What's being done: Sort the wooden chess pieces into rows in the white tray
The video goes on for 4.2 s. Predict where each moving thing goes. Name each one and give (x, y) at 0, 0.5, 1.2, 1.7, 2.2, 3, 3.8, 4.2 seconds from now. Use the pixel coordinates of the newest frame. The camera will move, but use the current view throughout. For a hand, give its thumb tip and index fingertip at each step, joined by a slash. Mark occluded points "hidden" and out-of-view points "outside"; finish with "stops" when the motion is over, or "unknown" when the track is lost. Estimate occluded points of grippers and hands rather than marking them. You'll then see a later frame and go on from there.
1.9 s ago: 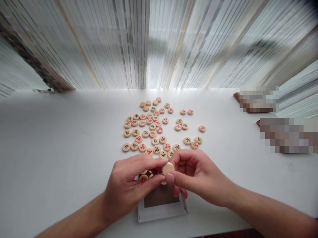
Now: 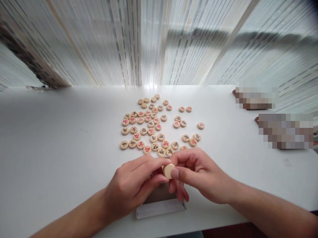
round wooden chess piece with black chariot character: (169, 171) (166, 168) (163, 163) (163, 165) (169, 168) (172, 181) (172, 176) (172, 176)
left hand: (165, 177)/(175, 166) (161, 171)/(170, 164) (162, 165)/(164, 157) (165, 169)/(164, 159) (157, 155)/(158, 159) (148, 147)/(150, 153) stops
right hand: (162, 182)/(174, 183) (162, 187)/(167, 174) (169, 168)/(162, 165) (165, 171)/(160, 159) (170, 173)/(168, 168) (176, 186)/(180, 188) (171, 177)/(181, 189) (171, 175)/(181, 187)

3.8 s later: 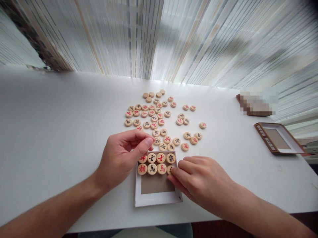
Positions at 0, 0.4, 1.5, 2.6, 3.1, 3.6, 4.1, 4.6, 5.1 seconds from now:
round wooden chess piece with black chariot character: (139, 107) (139, 107) (139, 107) (139, 107) (139, 107) (139, 107) (137, 105) (136, 103) (143, 122)
left hand: (154, 140)/(154, 145) (154, 140)/(154, 146) (134, 126)/(134, 125) (131, 125)/(132, 125) (129, 123)/(131, 124) (121, 113)/(123, 113) (138, 106)/(138, 103) (141, 103)/(140, 100) (150, 124)/(146, 116)
right hand: (171, 170)/(179, 182) (171, 169)/(179, 181) (190, 121)/(189, 127) (204, 110)/(199, 116) (199, 113)/(195, 119) (193, 118)/(190, 123) (181, 131)/(177, 131) stops

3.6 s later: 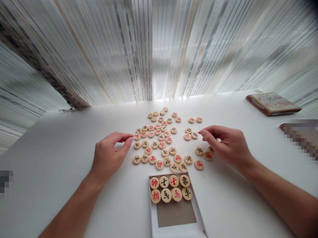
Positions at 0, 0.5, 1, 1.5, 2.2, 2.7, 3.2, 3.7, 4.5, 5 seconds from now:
round wooden chess piece with black chariot character: (145, 129) (144, 127) (143, 125) (151, 145) (168, 163) (179, 173) (181, 178) (178, 171) (179, 174) (183, 182)
left hand: (131, 138)/(133, 137) (146, 127)/(146, 123) (148, 124)/(147, 122) (158, 147)/(153, 138) (171, 167)/(173, 153) (181, 179)/(182, 164) (181, 184)/(186, 170) (180, 179)/(182, 163) (183, 181)/(182, 165) (184, 191)/(189, 177)
right hand: (201, 132)/(200, 138) (191, 149)/(187, 148) (192, 147)/(189, 146) (192, 147)/(188, 147) (166, 166)/(172, 171) (176, 174)/(183, 182) (176, 178)/(187, 183) (179, 181)/(178, 168) (179, 189)/(180, 171) (180, 203)/(182, 182)

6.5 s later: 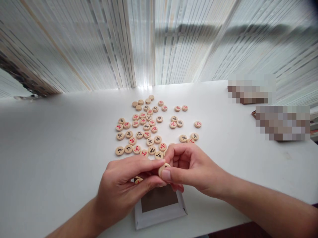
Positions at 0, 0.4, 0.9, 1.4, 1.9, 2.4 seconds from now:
round wooden chess piece with black chariot character: (164, 171) (160, 166) (159, 160) (160, 160) (160, 160) (158, 158)
left hand: (165, 180)/(170, 162) (158, 166)/(166, 158) (156, 165)/(161, 156) (156, 165)/(160, 156) (158, 168)/(159, 154) (158, 168)/(160, 152)
right hand: (159, 192)/(166, 172) (158, 175)/(158, 169) (157, 173)/(155, 162) (160, 168)/(156, 161) (161, 168)/(157, 153) (163, 163)/(154, 154)

